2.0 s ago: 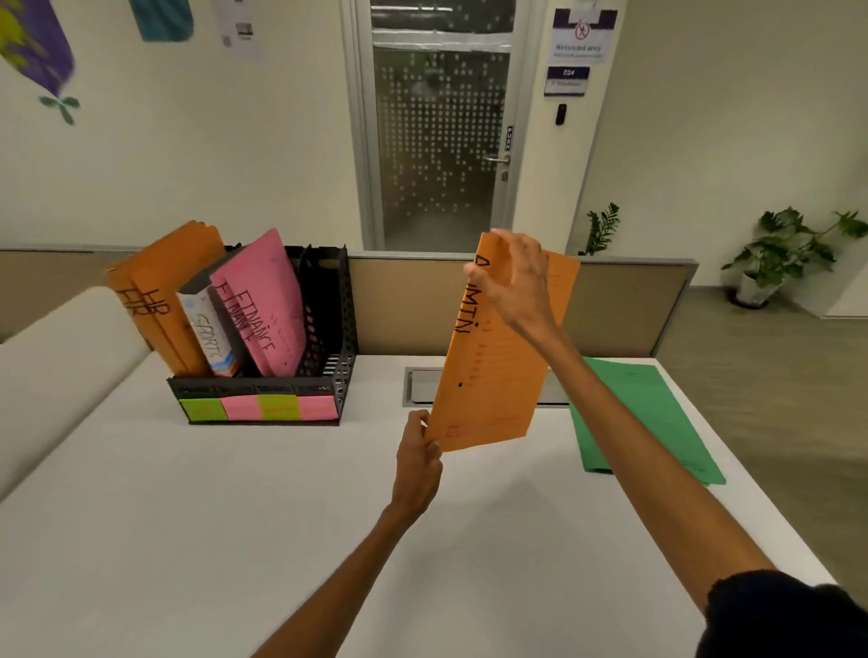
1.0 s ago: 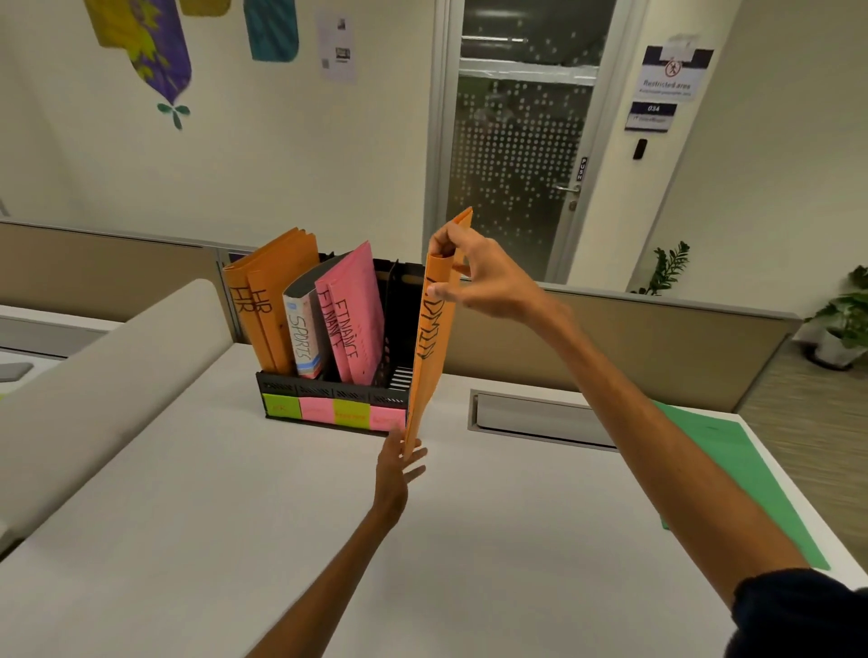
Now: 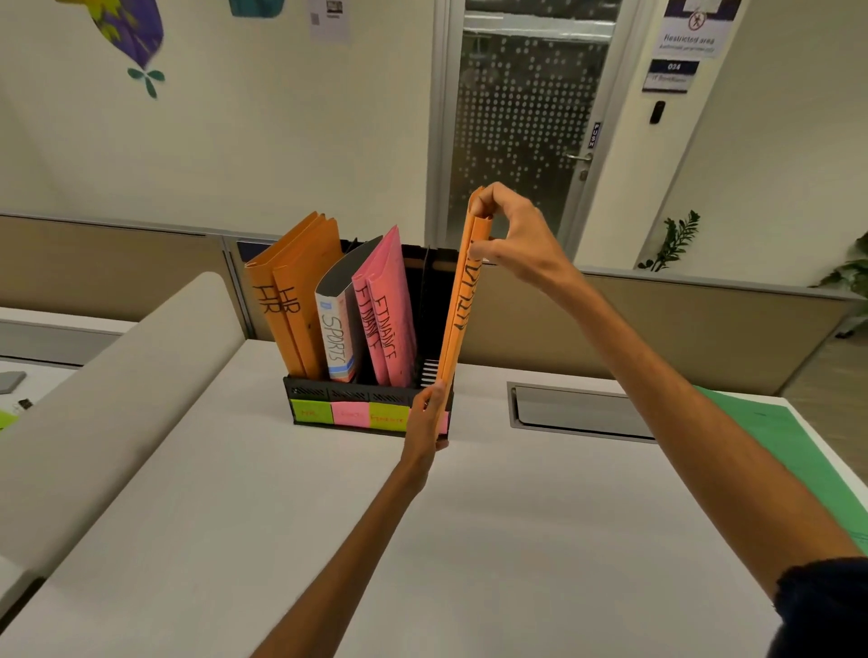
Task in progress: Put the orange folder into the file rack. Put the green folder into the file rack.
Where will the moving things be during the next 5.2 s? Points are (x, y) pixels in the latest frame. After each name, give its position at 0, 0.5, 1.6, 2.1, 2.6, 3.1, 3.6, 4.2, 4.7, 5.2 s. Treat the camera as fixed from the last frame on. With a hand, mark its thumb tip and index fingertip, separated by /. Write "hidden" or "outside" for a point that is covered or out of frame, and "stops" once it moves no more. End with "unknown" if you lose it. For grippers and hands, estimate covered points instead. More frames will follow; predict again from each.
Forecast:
orange ADMIN folder: (461, 301) (447, 297) (455, 296) (453, 294) (441, 297) (439, 288) (439, 286) (434, 301) (428, 325) (427, 322)
left hand: (440, 386)/(446, 391) (448, 385)/(430, 373) (441, 387)/(432, 380) (438, 379)/(429, 372) (428, 390)/(420, 390) (418, 379)/(407, 381) (429, 377)/(410, 376) (420, 375)/(409, 377) (413, 373)/(411, 372) (405, 396)/(399, 393)
right hand: (474, 250)/(477, 223) (455, 226)/(456, 200) (444, 217)/(448, 190) (444, 252)/(442, 195) (432, 255)/(426, 196) (430, 253)/(428, 201) (433, 254)/(423, 205) (418, 282)/(406, 226) (406, 308)/(395, 266) (442, 328)/(445, 280)

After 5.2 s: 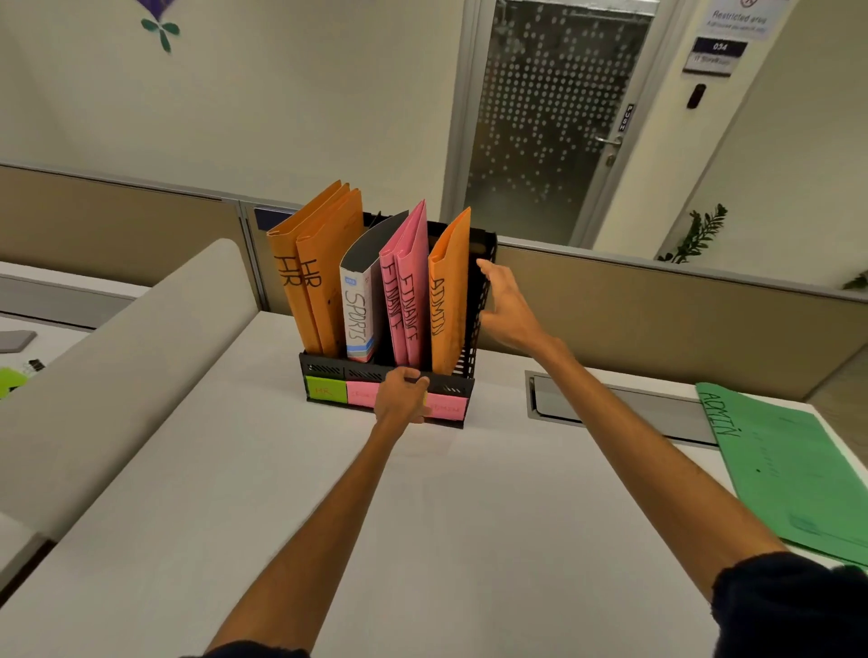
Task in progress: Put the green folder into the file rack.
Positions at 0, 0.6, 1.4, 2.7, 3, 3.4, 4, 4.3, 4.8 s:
green ADMIN folder: (787, 468) (787, 468) (787, 468) (796, 454) (800, 421) (721, 378) (538, 309) (488, 289) (469, 289)
left hand: (426, 380)/(419, 376) (562, 436)/(544, 426) (757, 498)/(715, 478) (788, 502)/(769, 486) (785, 494)/(767, 472) (692, 477)/(690, 449) (550, 420)/(526, 396) (503, 389)/(472, 370) (447, 382)/(438, 366)
right hand: (471, 311)/(477, 261) (672, 419)/(683, 366) outside (857, 551)/outside (857, 467)/outside (783, 325)/(815, 268) (579, 232)/(598, 178) (510, 219)/(527, 161) (482, 214)/(502, 176)

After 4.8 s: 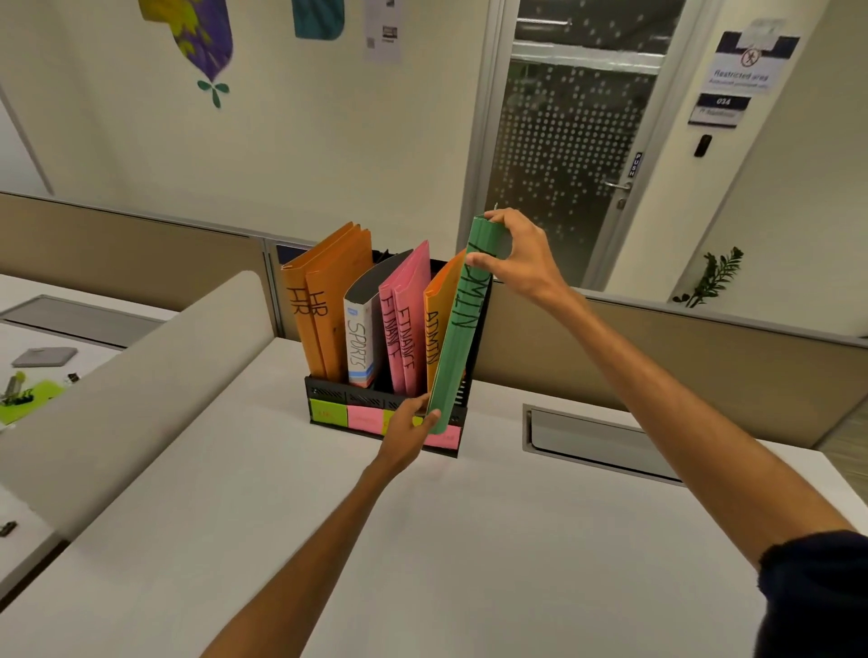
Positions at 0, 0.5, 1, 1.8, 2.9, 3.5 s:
green ADMIN folder: (462, 323) (462, 310) (457, 306) (459, 305) (455, 309) (456, 323)
left hand: (436, 409)/(430, 394) (434, 394)/(436, 388) (437, 388)/(414, 391) (439, 384)/(417, 399) (449, 393)/(421, 386) (443, 422)/(427, 387)
right hand: (466, 256)/(485, 224) (472, 252)/(489, 215) (457, 250)/(468, 209) (452, 255)/(462, 206) (448, 276)/(455, 212) (461, 345)/(460, 285)

